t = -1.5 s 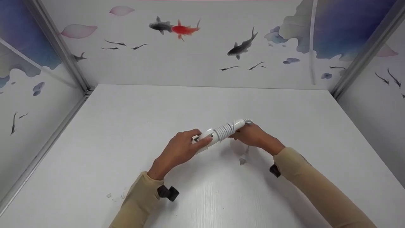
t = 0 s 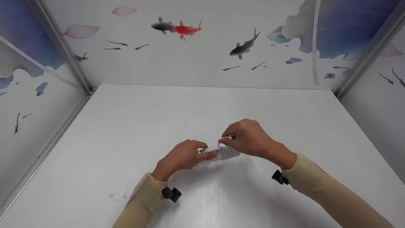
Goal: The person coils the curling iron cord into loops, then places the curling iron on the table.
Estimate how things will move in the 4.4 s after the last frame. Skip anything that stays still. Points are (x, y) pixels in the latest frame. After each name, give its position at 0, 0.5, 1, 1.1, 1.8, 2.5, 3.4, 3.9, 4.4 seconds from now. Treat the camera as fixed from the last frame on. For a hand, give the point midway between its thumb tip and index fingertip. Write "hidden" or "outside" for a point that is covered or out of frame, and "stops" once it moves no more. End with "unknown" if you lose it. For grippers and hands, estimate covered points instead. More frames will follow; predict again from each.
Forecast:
white curling iron with cord: (216, 155) (216, 144) (213, 139) (213, 139) (218, 147) (223, 163) (219, 158) (215, 153) (214, 152)
left hand: (215, 156) (212, 147) (209, 142) (210, 142) (214, 150) (219, 164) (213, 162) (209, 158) (209, 157)
right hand: (224, 141) (231, 148) (227, 159) (226, 160) (228, 161) (232, 157) (222, 145) (217, 142) (219, 144)

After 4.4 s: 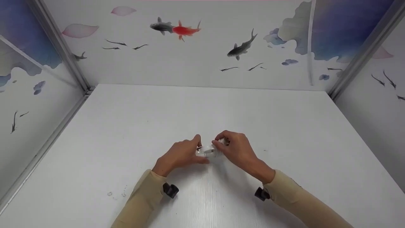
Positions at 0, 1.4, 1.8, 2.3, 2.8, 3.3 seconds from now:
left hand: (207, 156) (204, 152) (202, 152) (203, 155) (200, 154) (192, 149)
right hand: (217, 143) (217, 151) (214, 152) (215, 154) (226, 145) (229, 150)

